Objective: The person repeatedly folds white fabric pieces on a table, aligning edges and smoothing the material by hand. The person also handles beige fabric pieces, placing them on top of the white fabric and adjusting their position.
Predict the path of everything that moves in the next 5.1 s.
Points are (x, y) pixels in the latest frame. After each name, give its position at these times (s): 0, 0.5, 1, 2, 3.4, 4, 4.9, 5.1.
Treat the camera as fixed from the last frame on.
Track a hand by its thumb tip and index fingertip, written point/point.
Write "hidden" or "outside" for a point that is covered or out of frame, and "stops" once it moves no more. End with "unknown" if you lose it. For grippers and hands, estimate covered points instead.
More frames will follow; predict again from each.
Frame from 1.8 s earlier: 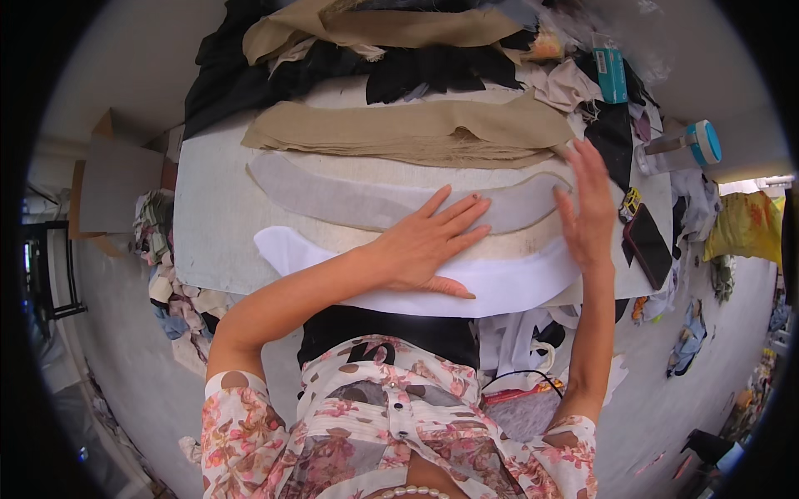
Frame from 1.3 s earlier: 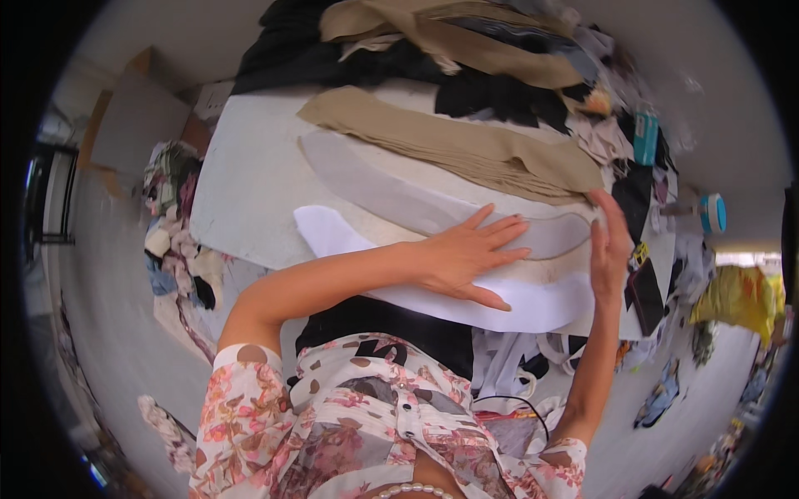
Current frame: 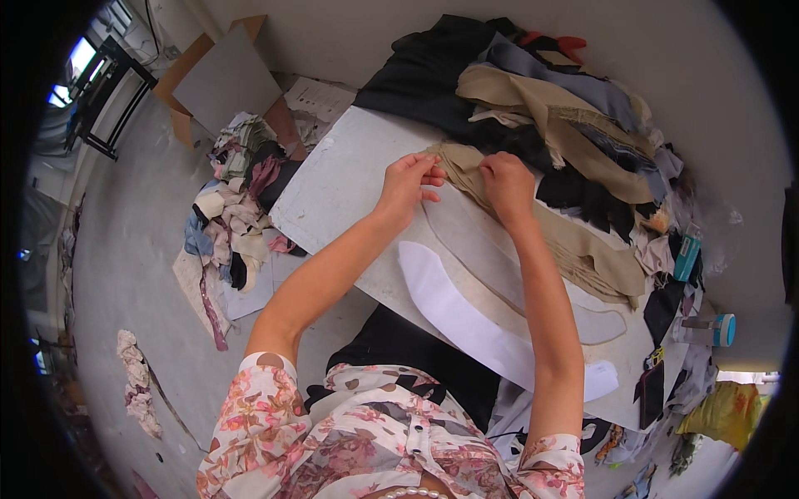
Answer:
beige curved fabric strip: (553, 230) (572, 238) (623, 238) (491, 275) (500, 281) (498, 279) (527, 301) (527, 302)
left hand: (432, 155)/(439, 163) (488, 166)/(488, 169) (581, 176)/(574, 179) (424, 182)/(418, 179) (459, 300)/(472, 238) (460, 312)/(479, 246) (484, 348)/(522, 297) (484, 350)/(522, 298)
right hand: (485, 168)/(485, 164) (504, 177)/(510, 146) (658, 288)/(662, 285) (519, 316)/(537, 304) (537, 310)/(548, 290) (545, 306)/(556, 289) (573, 324)/(584, 306) (574, 322)/(587, 305)

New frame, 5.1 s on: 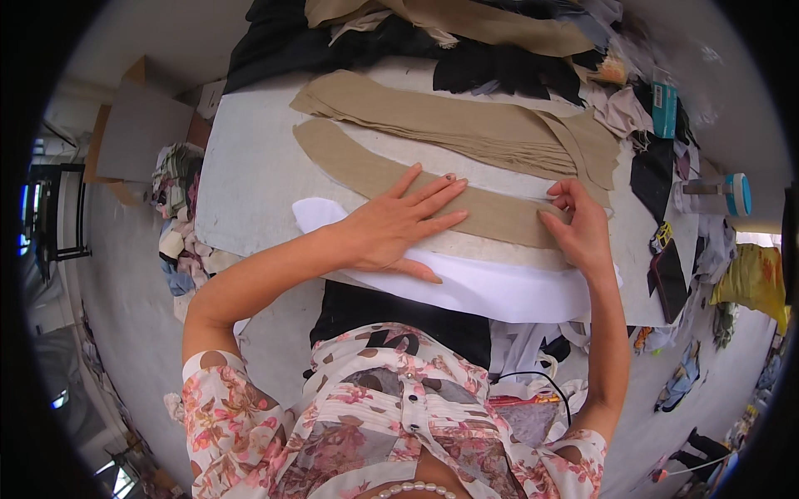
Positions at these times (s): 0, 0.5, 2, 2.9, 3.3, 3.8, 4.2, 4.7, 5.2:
beige curved fabric strip: (474, 212) (441, 189) (435, 188) stops
sheer white curved fabric strip: (449, 283) (449, 283) (449, 283) (449, 283) (421, 263) (415, 265) (409, 269) stops
left hand: (436, 285)/(464, 210) (481, 289)/(527, 227) unknown
right hand: (545, 217)/(554, 193) (549, 220)/(559, 196) (628, 168)/(636, 154) (429, 255)/(435, 244) (380, 236)/(384, 232) (379, 240)/(381, 236) (382, 242)/(381, 237) (394, 239)/(398, 224) (393, 242)/(394, 238)

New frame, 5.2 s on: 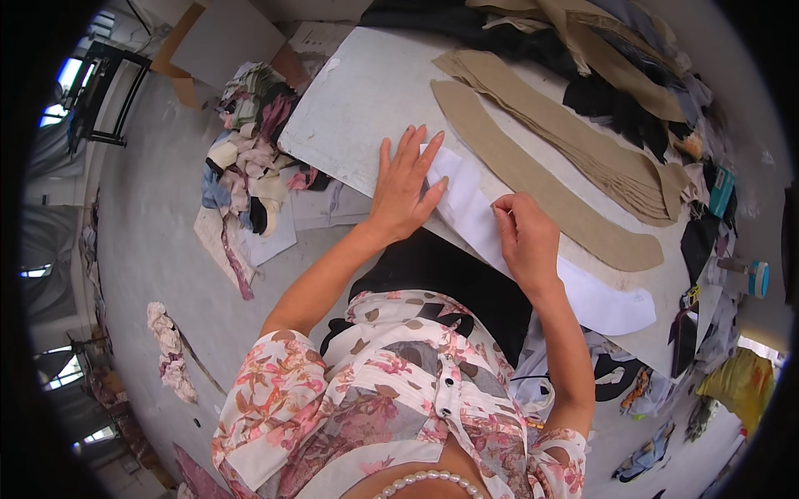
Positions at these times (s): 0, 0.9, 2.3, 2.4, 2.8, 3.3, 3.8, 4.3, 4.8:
sheer white curved fabric strip: (502, 249) (544, 268) (532, 267) (534, 267) (598, 280) (550, 251) (539, 250) (536, 255) (553, 265)
left hand: (442, 186)/(439, 137) (432, 175)/(433, 141) (484, 203)/(477, 209) (470, 200)/(463, 204) (432, 187)/(418, 184) (481, 220)/(538, 230) (436, 175)/(467, 146) (499, 249)/(495, 181) (498, 219)/(514, 208)
right hand: (490, 217)/(495, 213) (549, 218)/(548, 214) (538, 223)/(539, 217) (548, 224)/(548, 216) (634, 259)/(623, 233) (559, 239)/(570, 235) (536, 251)/(560, 226) (546, 239)/(573, 194) (572, 301)/(579, 261)

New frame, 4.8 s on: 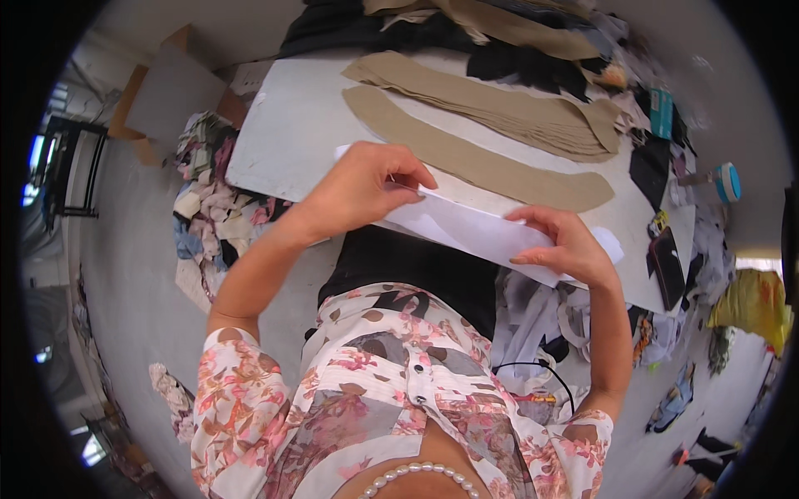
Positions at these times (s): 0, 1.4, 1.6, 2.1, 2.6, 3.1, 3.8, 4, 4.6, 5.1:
sheer white curved fabric strip: (481, 228) (459, 172) (458, 170) (453, 168) (462, 174) (480, 182) (443, 164) (441, 163) (454, 169) (465, 170)
left hand: (414, 198)/(427, 185) (356, 109)/(351, 111) (354, 108)/(348, 110) (353, 109)/(343, 99) (425, 206)/(437, 154) (448, 236)/(467, 170) (472, 256)/(503, 191) (469, 255)/(500, 188) (493, 264)/(540, 205) (493, 259)/(539, 210)
right hand: (517, 260)/(515, 219) (527, 202)/(533, 181) (526, 197)/(531, 177) (526, 192)/(532, 173) (523, 192)/(531, 174) (526, 193)/(533, 173) (542, 196)/(551, 177) (553, 195)/(560, 175) (550, 194)/(558, 175) (602, 210)/(609, 193)

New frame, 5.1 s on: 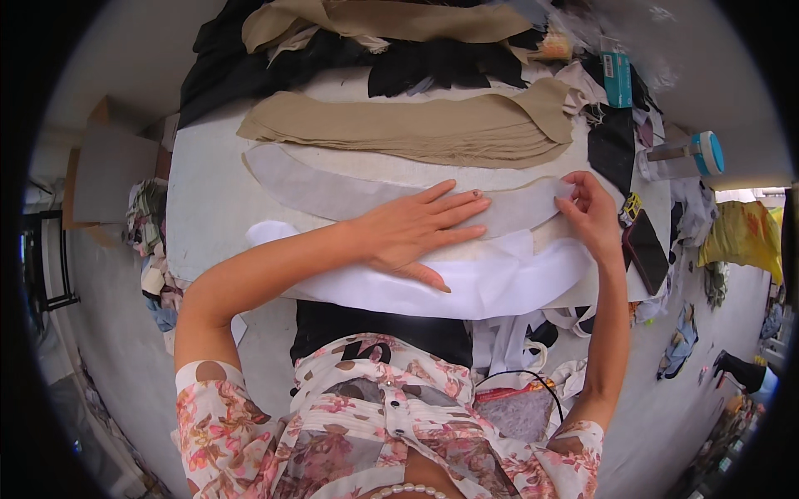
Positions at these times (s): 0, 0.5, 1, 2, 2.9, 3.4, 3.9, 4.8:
beige curved fabric strip: (407, 122) (407, 122) (407, 122) (407, 122) (439, 122) (428, 111) (472, 77) (387, 204)
white curved fabric strip: (409, 294) (409, 294) (406, 295) (416, 288) (394, 283) stops
left hand: (441, 296)/(484, 228) (441, 294)/(479, 228) (441, 290)/(476, 225) (443, 290)/(484, 227) (291, 170)/(292, 167) (274, 90)/(288, 95) (309, 35)/(320, 36) (266, 153)/(266, 156)
right hand: (559, 204)/(564, 183) (578, 189)/(581, 178) (530, 217)/(547, 225) (595, 268)/(599, 263) (308, 105)/(311, 100) (292, 105)/(279, 81) (569, 114)/(568, 90) (447, 238)/(454, 211)

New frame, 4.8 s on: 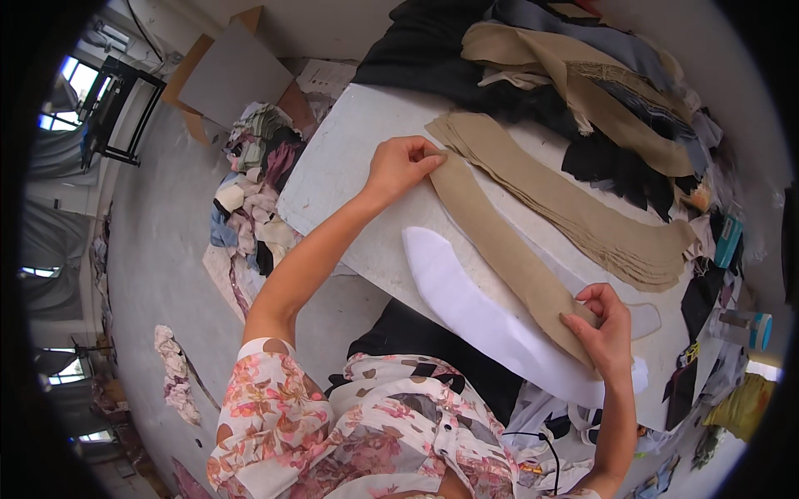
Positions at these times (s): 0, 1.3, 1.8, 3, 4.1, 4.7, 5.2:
beige curved fabric strip: (514, 259) (509, 256) (515, 254) (503, 238) (521, 252) stops
left hand: (441, 159)/(435, 160) (458, 212)/(467, 170) (457, 246)/(474, 193) (496, 346)/(547, 283) (526, 359)/(583, 317) stops
right hand: (565, 320)/(580, 300) (559, 308)/(574, 288) (576, 306)/(589, 288) (578, 294)/(591, 276) (600, 317)/(615, 297) (632, 314)/(646, 302) (632, 311)/(647, 301)

